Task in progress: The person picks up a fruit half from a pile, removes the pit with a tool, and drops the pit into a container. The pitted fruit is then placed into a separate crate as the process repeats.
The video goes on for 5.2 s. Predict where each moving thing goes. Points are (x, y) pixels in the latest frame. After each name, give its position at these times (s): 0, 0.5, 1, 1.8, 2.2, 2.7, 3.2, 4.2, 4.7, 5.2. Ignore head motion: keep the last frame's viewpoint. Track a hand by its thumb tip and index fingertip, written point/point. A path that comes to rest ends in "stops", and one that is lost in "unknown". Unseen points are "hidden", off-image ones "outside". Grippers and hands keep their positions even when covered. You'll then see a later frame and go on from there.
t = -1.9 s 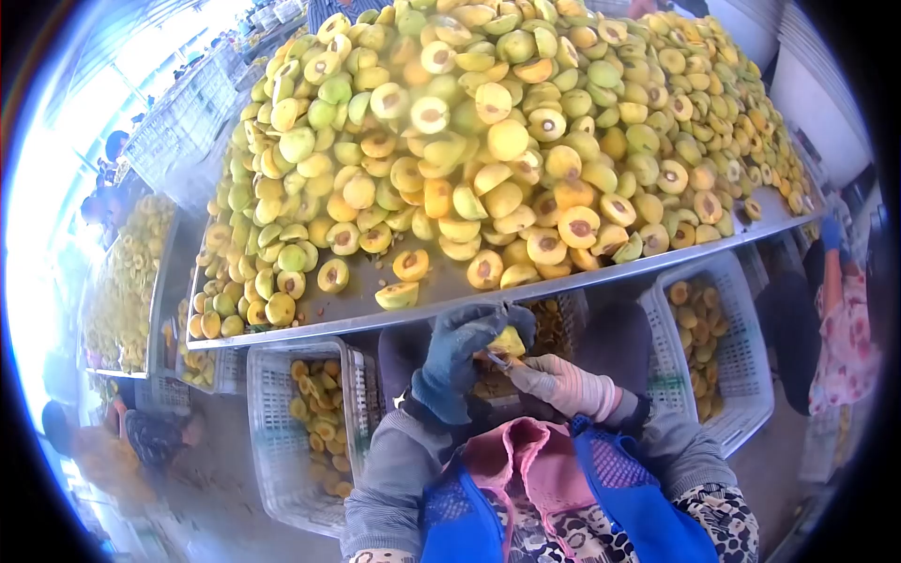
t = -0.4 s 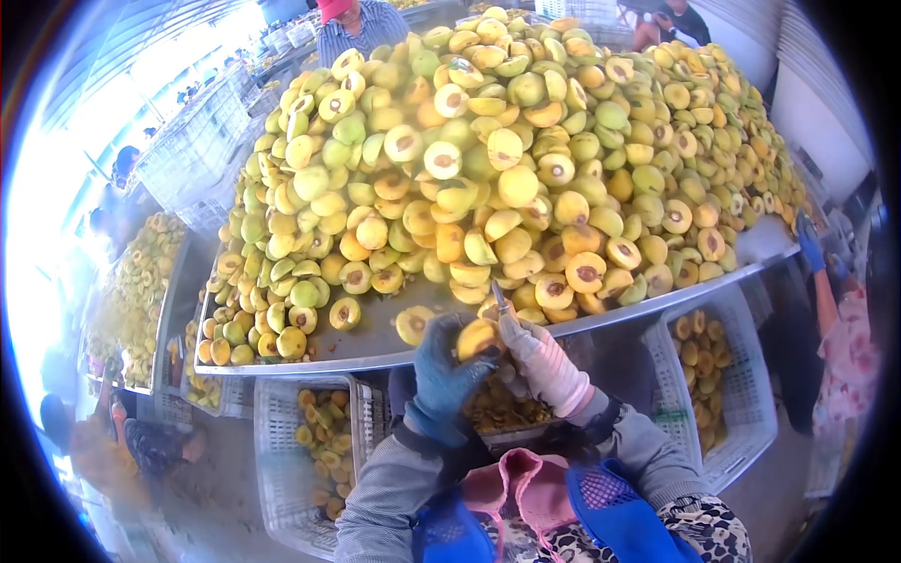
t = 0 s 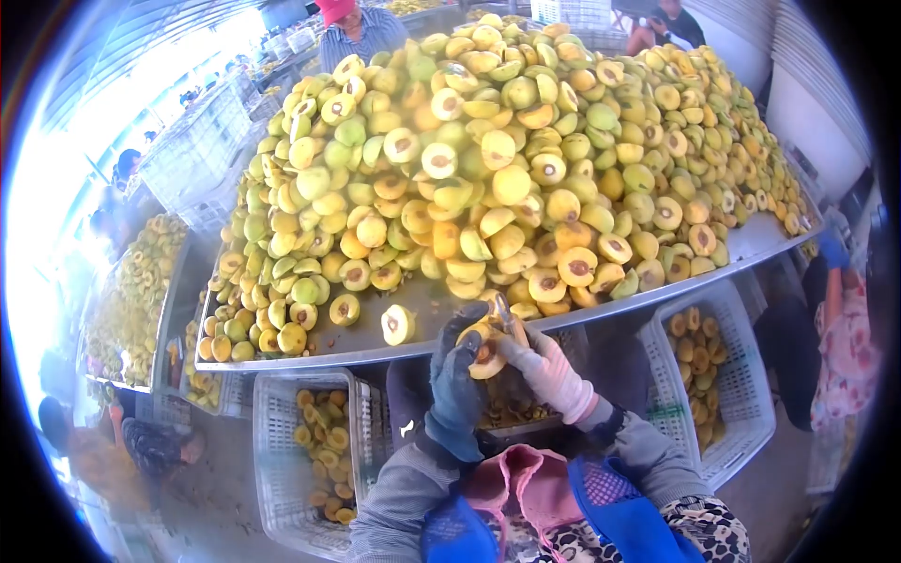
pitting knife with wooden handle: (508, 320) (508, 359) (505, 368) (510, 380) (511, 384) (506, 403) (529, 376) (509, 352) (517, 368) (521, 370)
yellow peach half: (483, 350) (484, 353) (486, 360) (497, 362) (504, 362) (500, 381) hidden hidden hidden hidden
yellow peach half: (398, 325) (398, 325) (398, 325) (398, 325) (398, 325) (398, 325) (398, 325) (484, 341) (498, 356) (489, 360)
left hand: (471, 334)/(474, 306) (500, 345)/(479, 322) (498, 353)/(478, 328) (496, 347)/(504, 330) (495, 343)/(511, 336) (487, 353)/(509, 348) (398, 327)/(372, 297) (475, 330)/(485, 313) (505, 353)/(478, 320) (491, 354)/(481, 329)
right hand: (504, 346)/(494, 328) (505, 377)/(512, 353) (503, 387)/(509, 376) (507, 399)/(509, 389) (503, 405)/(500, 394) (507, 414)/(496, 426) (525, 387)/(528, 375) (505, 365)/(510, 347) (511, 384)/(512, 364) (518, 388)/(519, 354)

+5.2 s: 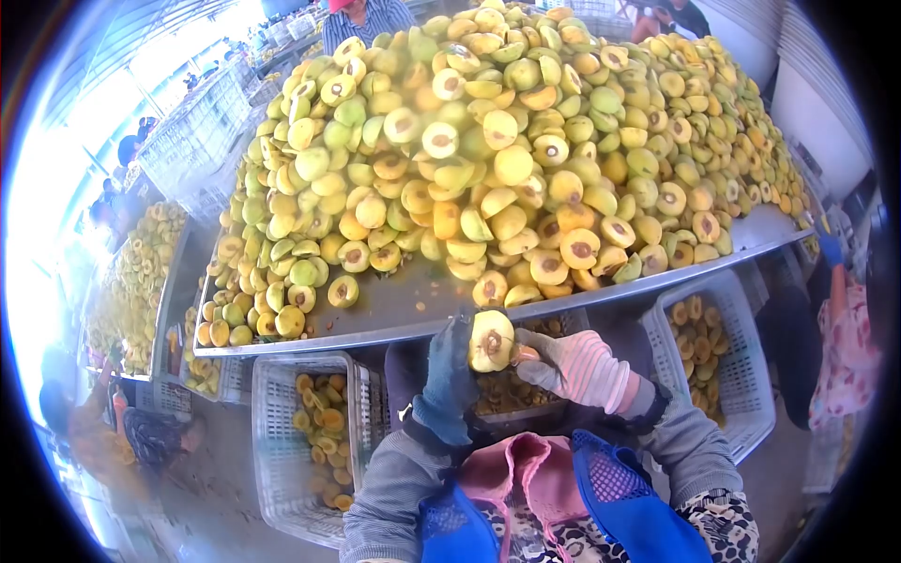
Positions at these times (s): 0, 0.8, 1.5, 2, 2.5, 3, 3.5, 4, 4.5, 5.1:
pitting knife with wooden handle: (522, 352) (522, 356) (520, 336) (506, 363) (510, 381) (539, 363) (532, 325) (517, 313) (508, 332) (510, 362)
yellow peach half: (490, 341) (499, 351) (495, 321) (505, 341) (415, 351) hidden hidden hidden hidden hidden
yellow peach half: (490, 289) (490, 289) (490, 289) (490, 289) (490, 289) (498, 275) (454, 275) (480, 305) (484, 321) (490, 340)
left hand: (492, 335)/(482, 309) (510, 351)/(499, 318) (476, 325)/(483, 293) (502, 321)/(514, 310) (386, 341)/(407, 331) (509, 288)/(493, 267) (449, 278)/(451, 263) (489, 318)/(469, 287) (488, 316)/(481, 295) (506, 337)/(459, 303)
right hand: (519, 370)/(521, 335) (520, 375)/(526, 349) (520, 349)/(513, 349) (508, 376)/(504, 388) (509, 390)/(503, 395) (537, 376)/(540, 362) (529, 346)/(528, 315) (516, 334)/(526, 296) (508, 350)/(516, 315) (503, 373)/(506, 377)

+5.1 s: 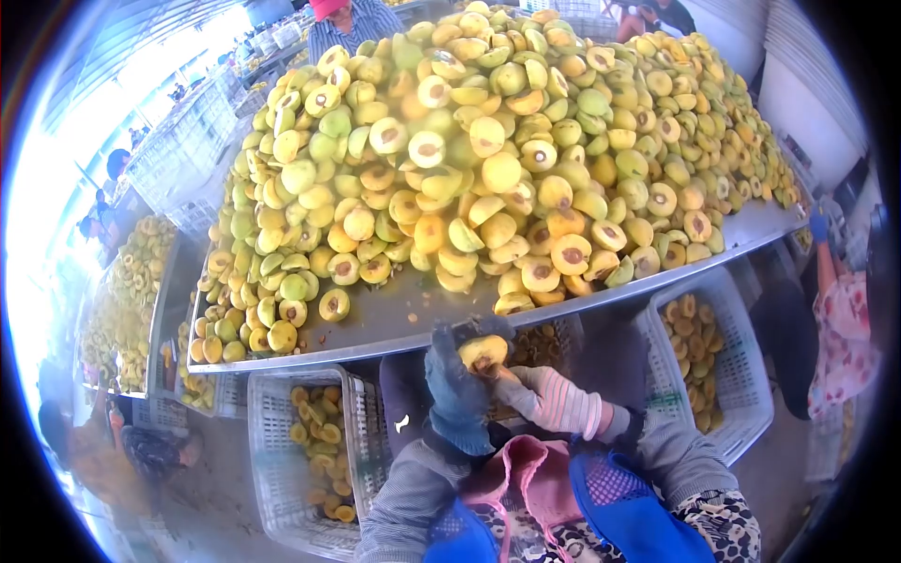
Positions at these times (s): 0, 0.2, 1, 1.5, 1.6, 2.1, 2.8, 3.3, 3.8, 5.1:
pitting knife with wooden handle: (504, 373) (492, 381) (534, 371) (553, 368) (537, 363) (612, 231) (596, 238) (552, 239) (448, 260) (541, 330)
left hand: (499, 349)/(451, 317) (435, 321)/(494, 315) (327, 374)/(308, 362) (555, 281)/(552, 244) (549, 278)/(545, 241) (603, 294)/(610, 250) (525, 310)/(523, 294) (507, 318)/(503, 284) (451, 310)/(438, 279) (460, 299)/(475, 272)
right hand: (498, 384)/(501, 388) (506, 393)/(505, 424) (546, 393)/(542, 376) (572, 373)/(548, 357) (560, 380)/(543, 361) (611, 244)/(618, 217) (576, 244)/(584, 232) (521, 248)/(533, 230) (441, 275)/(455, 241) (547, 358)/(551, 313)

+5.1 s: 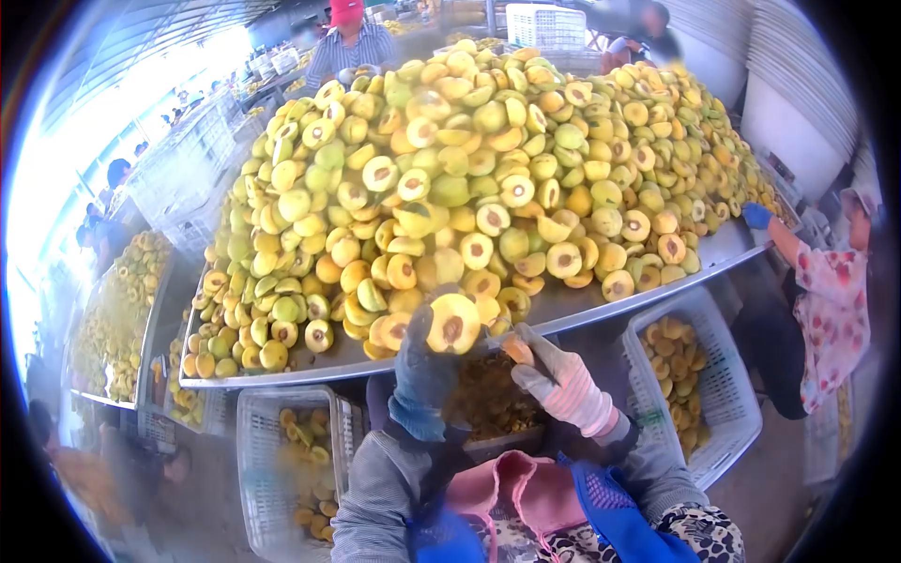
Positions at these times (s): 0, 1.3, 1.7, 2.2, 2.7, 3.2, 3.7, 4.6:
pitting knife with wooden handle: (512, 346) (480, 389) (476, 397) (474, 411) (506, 398) (462, 395) (476, 360) (492, 351)
yellow peach half: (452, 322) (464, 363) (475, 379) (467, 393) hidden hidden hidden hidden
yellow peach half: (398, 331) (398, 331) (398, 331) (398, 331) (398, 331) (397, 329) (411, 333) (448, 358)
left hand: (436, 316)/(452, 294) (447, 346)/(457, 332) (465, 359)/(483, 353) (466, 379)/(483, 366) (289, 420)/(282, 413) (391, 335)/(371, 305) (419, 343)/(400, 316) (470, 360)/(441, 326)
right hand: (518, 372)/(521, 331) (477, 405)/(473, 392) (484, 407)/(477, 420) (475, 424)/(466, 426) (499, 415)/(502, 394) (467, 412)/(460, 384) (477, 380)/(472, 364) (485, 372)/(484, 333)

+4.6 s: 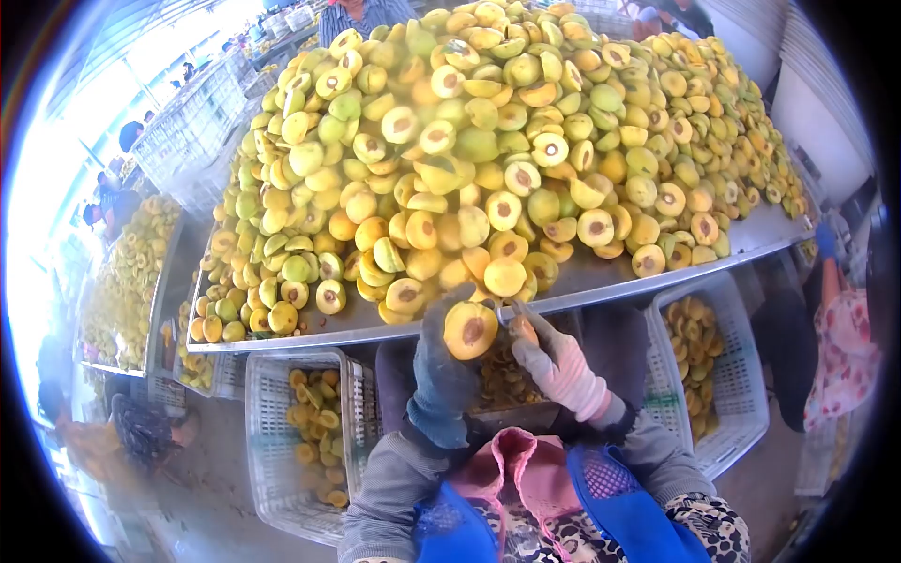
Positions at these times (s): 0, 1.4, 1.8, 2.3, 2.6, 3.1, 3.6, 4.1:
pitting knife with wooden handle: (520, 325) (515, 365) (508, 374) (511, 375) (520, 366) (506, 329) (497, 305) (510, 348)
yellow peach half: (470, 329) (495, 348) (501, 353) (365, 362) hidden hidden hidden hidden
yellow peach half: (405, 296) (405, 296) (405, 296) (405, 296) (405, 296) (415, 296) (486, 345) (476, 338)
left hand: (496, 334)/(465, 295) (506, 343)/(485, 315) (499, 332)/(515, 323) (363, 349)/(355, 339) (411, 306)/(383, 284) (428, 300)/(415, 271) (473, 327)/(479, 319) (502, 335)/(479, 305)
right hand: (511, 348)/(511, 304) (504, 385)/(503, 345) (507, 388)/(498, 391) (509, 393)/(511, 391) (523, 377)/(529, 359) (505, 352)/(503, 316) (504, 319)/(487, 339) (511, 365)/(512, 323)

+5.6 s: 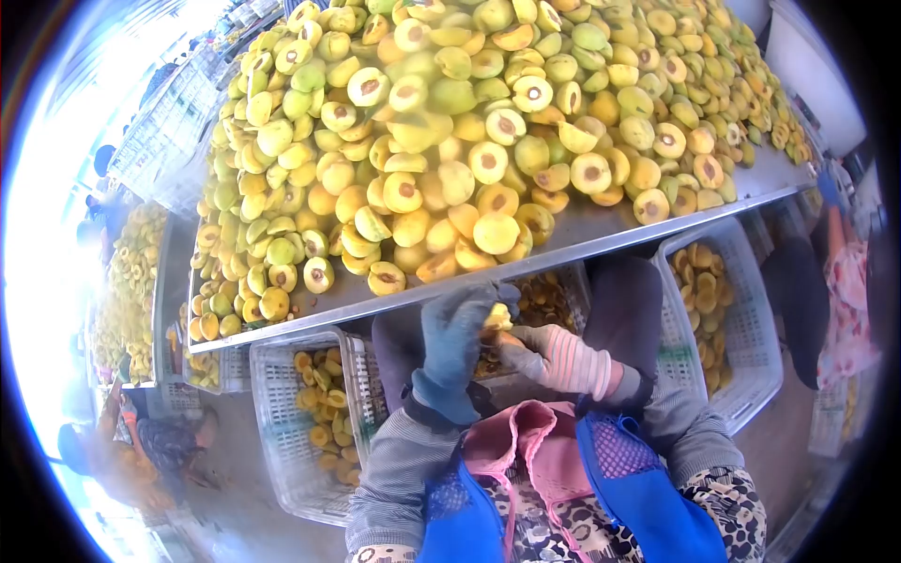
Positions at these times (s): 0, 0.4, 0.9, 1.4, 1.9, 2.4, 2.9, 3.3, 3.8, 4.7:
pitting knife with wooden handle: (504, 338) (527, 338) (504, 308) (491, 309) (494, 323) (499, 327) (507, 344) (493, 353) (523, 329) (494, 305)
yellow peach half: (386, 279) (386, 279) (370, 264) (451, 295) (464, 308) (477, 312) (490, 325) (430, 320) hidden hidden
left hand: (489, 299)/(501, 291) (354, 329)/(333, 319) (381, 265)/(376, 263) (473, 293)/(434, 258) (476, 289)/(450, 268) (486, 301)/(455, 276) (490, 299)/(501, 292) (414, 302)/(431, 289) (429, 261)/(399, 247) (472, 290)/(458, 260)
right hand: (500, 354)/(492, 366) (528, 347)/(536, 337) (506, 329)/(506, 297) (494, 330)/(494, 294) (491, 338)/(494, 316) (496, 344)/(499, 321) (500, 357)/(499, 352) (507, 361)/(490, 364) (520, 342)/(527, 330) (494, 327)/(495, 288)

